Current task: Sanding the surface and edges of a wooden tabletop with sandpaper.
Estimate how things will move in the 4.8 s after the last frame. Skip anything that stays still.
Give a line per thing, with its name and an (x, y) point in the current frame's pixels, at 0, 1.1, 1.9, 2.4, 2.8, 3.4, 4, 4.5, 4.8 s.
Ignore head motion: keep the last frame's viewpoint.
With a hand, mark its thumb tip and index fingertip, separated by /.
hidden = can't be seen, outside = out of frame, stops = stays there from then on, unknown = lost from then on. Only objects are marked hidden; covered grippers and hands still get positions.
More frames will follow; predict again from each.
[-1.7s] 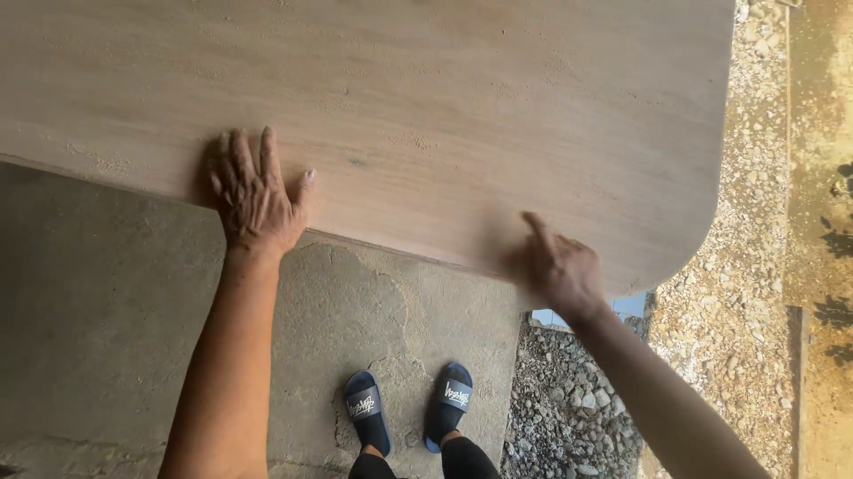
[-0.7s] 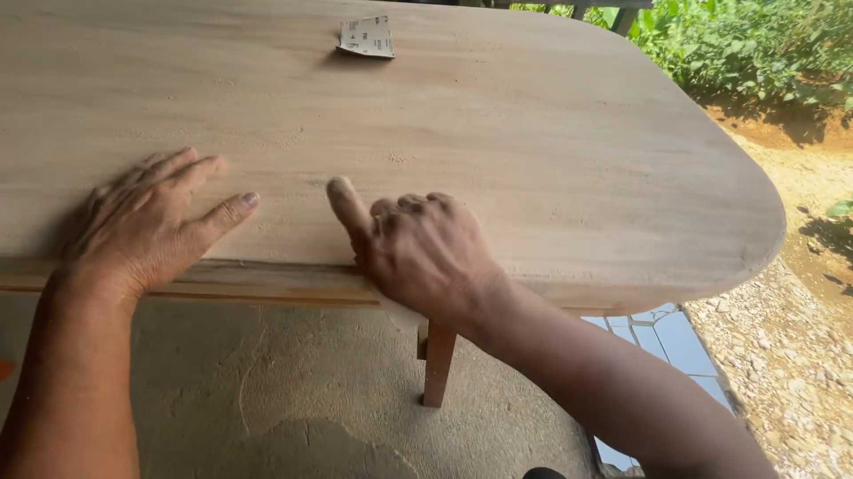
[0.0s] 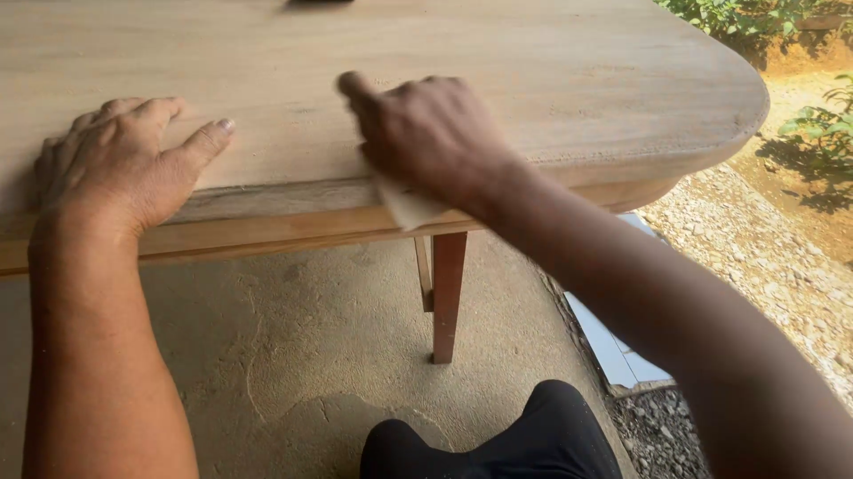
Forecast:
folded sandpaper sheet with beige backing: (411, 200) (386, 211) (357, 222) (452, 196) (553, 182) (403, 183) (518, 180) (479, 173) (371, 179)
left hand: (229, 128)/(172, 104) (238, 134)/(185, 107) (230, 134)/(173, 107) (247, 112)/(196, 91) (240, 102)/(217, 109) (266, 91)/(232, 82) (234, 95)/(187, 74) (215, 94)/(178, 93) (225, 105)/(170, 80)
right hand: (364, 122)/(350, 91) (360, 137)/(338, 100) (334, 121)/(334, 124) (439, 127)/(414, 67) (547, 96)/(531, 74) (401, 166)/(377, 138) (581, 182)/(542, 184) (523, 132)/(467, 149) (407, 170)/(388, 197)

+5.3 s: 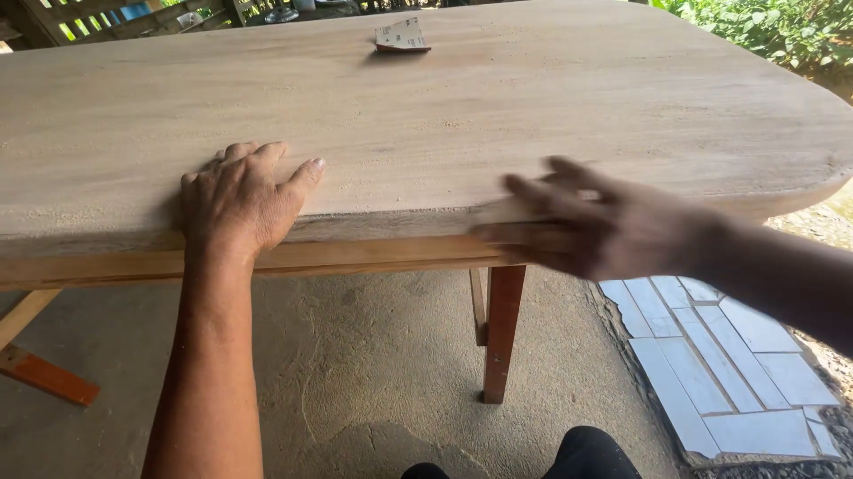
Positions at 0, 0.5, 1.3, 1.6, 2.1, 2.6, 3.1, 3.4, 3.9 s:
folded sandpaper sheet with beige backing: (513, 218) (608, 214) (417, 221) (410, 218) (386, 211) (561, 247) (710, 254) (531, 207) (473, 207)
left hand: (319, 165)/(278, 146) (315, 165)/(277, 145) (319, 177)/(284, 155) (317, 174)/(286, 150) (324, 173)/(296, 148) (314, 213)/(332, 185) (389, 221)/(367, 176) (376, 257)/(367, 176) (367, 247)/(371, 176)
right hand: (526, 203)/(473, 233) (595, 223)/(563, 247) (447, 242)/(400, 247) (450, 251)/(402, 249) (410, 266)/(371, 238) (535, 275)/(512, 245) (670, 271)/(645, 254) (525, 266)/(497, 235) (469, 270)/(438, 250)

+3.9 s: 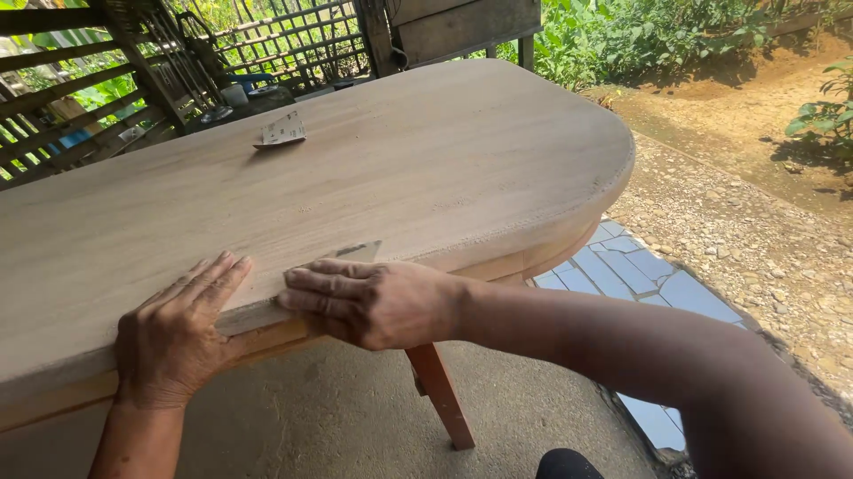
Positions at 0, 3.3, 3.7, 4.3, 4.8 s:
folded sandpaper sheet with beige backing: (336, 269) (627, 105) (640, 113) (525, 249) (504, 235)
right hand: (347, 326)/(310, 316) (621, 125)/(610, 114) (639, 132)/(622, 132) (515, 285)/(485, 266) (493, 282)/(463, 273)

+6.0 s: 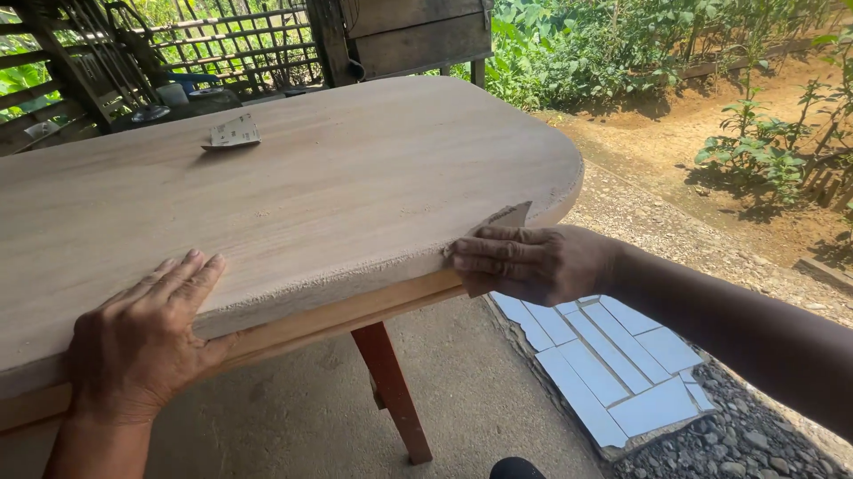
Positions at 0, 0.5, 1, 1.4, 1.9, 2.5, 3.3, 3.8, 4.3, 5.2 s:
folded sandpaper sheet with beige backing: (493, 239) (460, 243) (456, 240) (242, 299) (458, 261) (290, 193) (130, 231) (170, 229) (648, 162) (598, 144)
left hand: (227, 329)/(218, 259) (233, 331)/(215, 261) (235, 327)/(217, 260) (247, 336)/(216, 267) unknown
right hand: (486, 283)/(454, 276) (459, 282)/(426, 282) (466, 269)/(432, 257) (296, 311)/(245, 293) (486, 279)/(454, 262) (283, 220)/(278, 179) (100, 273)/(103, 229) (131, 260)/(129, 228) (642, 164)/(620, 175) (604, 147)/(580, 138)

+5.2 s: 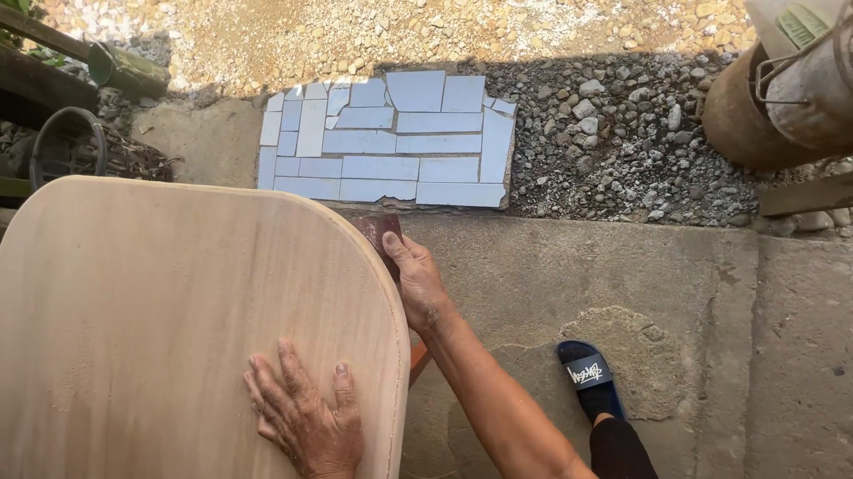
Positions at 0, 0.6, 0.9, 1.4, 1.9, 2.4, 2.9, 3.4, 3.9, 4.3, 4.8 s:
folded sandpaper sheet with beige backing: (385, 236) (417, 373) (417, 344) (420, 386) (415, 350) (410, 313) (383, 255) (341, 219) (307, 201) (351, 248) (353, 326)
left hand: (344, 369)/(283, 345) (343, 368)/(280, 346) (341, 369)/(279, 349) (342, 368)/(280, 348) (342, 367)/(281, 348) (345, 365)/(284, 345) (345, 370)/(285, 350) (349, 389)/(294, 363) (349, 386)/(294, 363) (349, 381)/(292, 360) (346, 365)/(283, 344)
right hand: (392, 236)/(371, 244) (415, 366)/(408, 336) (417, 350)/(399, 334) (420, 386)/(408, 355) (412, 356)/(400, 332) (412, 320)/(394, 316) (386, 262)/(369, 270) (347, 223)/(336, 235) (311, 205)/(296, 191) (359, 270)/(335, 236) (355, 347)/(341, 293)

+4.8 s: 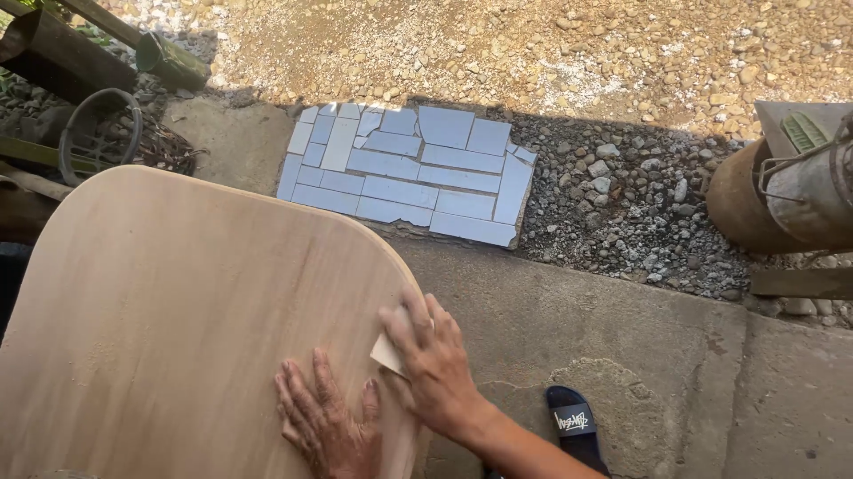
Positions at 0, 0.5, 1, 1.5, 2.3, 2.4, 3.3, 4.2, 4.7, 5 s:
folded sandpaper sheet with beige backing: (392, 350) outside (396, 451) (401, 400) (375, 271) (382, 299) (396, 302) (415, 394) (397, 310) (393, 287)
left hand: (371, 384)/(315, 355) (352, 377)/(310, 350) (345, 378)/(313, 351) (344, 385)/(309, 359) (343, 391)/(306, 366) stops
right hand: (389, 370)/(388, 318) outside/(408, 434) (381, 436)/(436, 396) (382, 398)/(424, 356) (361, 291)/(388, 239) (369, 313)/(396, 260) (392, 314)/(376, 280) (410, 393)/(396, 368) (396, 326)/(382, 296) (391, 299)/(374, 270)

